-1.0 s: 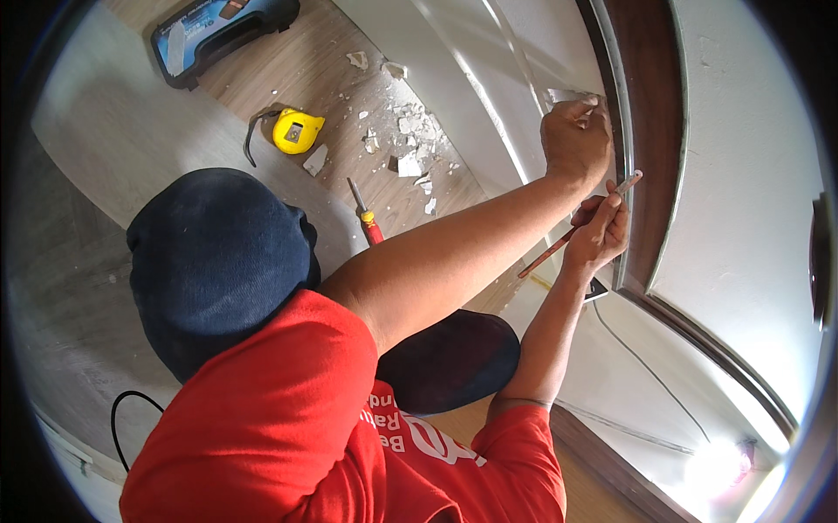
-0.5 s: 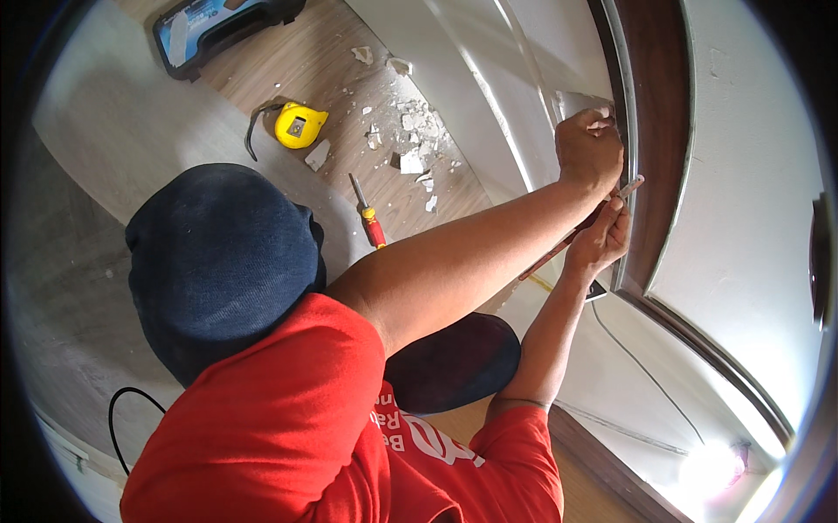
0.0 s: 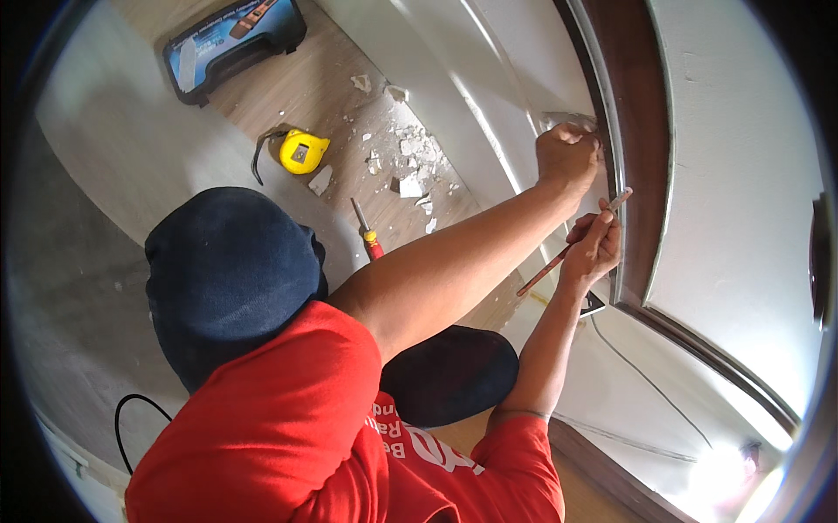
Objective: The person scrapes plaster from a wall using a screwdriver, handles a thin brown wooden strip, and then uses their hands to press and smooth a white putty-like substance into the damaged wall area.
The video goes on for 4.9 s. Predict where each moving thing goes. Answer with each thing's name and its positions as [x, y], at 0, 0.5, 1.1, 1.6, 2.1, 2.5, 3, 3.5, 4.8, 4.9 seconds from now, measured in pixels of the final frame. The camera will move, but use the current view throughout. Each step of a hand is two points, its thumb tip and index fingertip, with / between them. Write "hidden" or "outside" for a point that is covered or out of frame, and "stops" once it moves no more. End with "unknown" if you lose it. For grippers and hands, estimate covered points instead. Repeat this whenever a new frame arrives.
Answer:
thin brown wooden strip: [574, 245] [566, 254] [566, 244] [564, 225] [583, 233] [586, 232] [586, 237] hidden [558, 234] [553, 228]
left hand: [596, 140]/[595, 135] [583, 143]/[581, 143] [575, 128]/[568, 128] [577, 126]/[572, 128] [568, 127]/[565, 130] [565, 113]/[561, 114] [569, 115]/[564, 114] [568, 120]/[566, 129] [579, 123]/[573, 129] [579, 130]/[575, 134]
right hand: [608, 211]/[596, 201] [601, 214]/[593, 199] [598, 208]/[587, 192] [591, 197]/[580, 182] [603, 215]/[584, 217] [606, 210]/[583, 218] [605, 213]/[583, 221] [598, 213]/[589, 198] [572, 192]/[563, 188] [569, 177]/[560, 176]

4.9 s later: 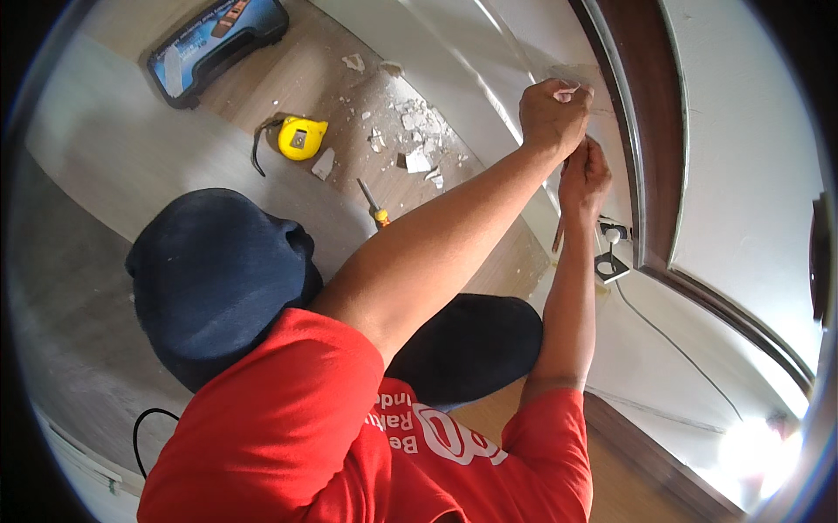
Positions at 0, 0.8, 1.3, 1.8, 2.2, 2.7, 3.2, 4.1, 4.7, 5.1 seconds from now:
small white putty lump: [564, 94] [588, 102] [581, 107] [586, 103] [586, 100] [583, 102] [575, 86] hidden hidden hidden
left hand: [585, 87]/[581, 94] [599, 102]/[596, 98] [599, 106]/[596, 103] [604, 102]/[602, 99] [605, 101]/[600, 95] [603, 97]/[599, 92] [596, 88]/[593, 84] [582, 87]/[581, 98] [535, 78]/[519, 78] [528, 69]/[512, 66]
right hand: [581, 139]/[571, 138] [599, 115]/[586, 124] [597, 125]/[588, 135] [605, 123]/[602, 123] [603, 123]/[600, 128] [603, 120]/[603, 124] [592, 113]/[582, 122] [589, 113]/[583, 112] [560, 157]/[556, 160] [553, 145]/[544, 151]

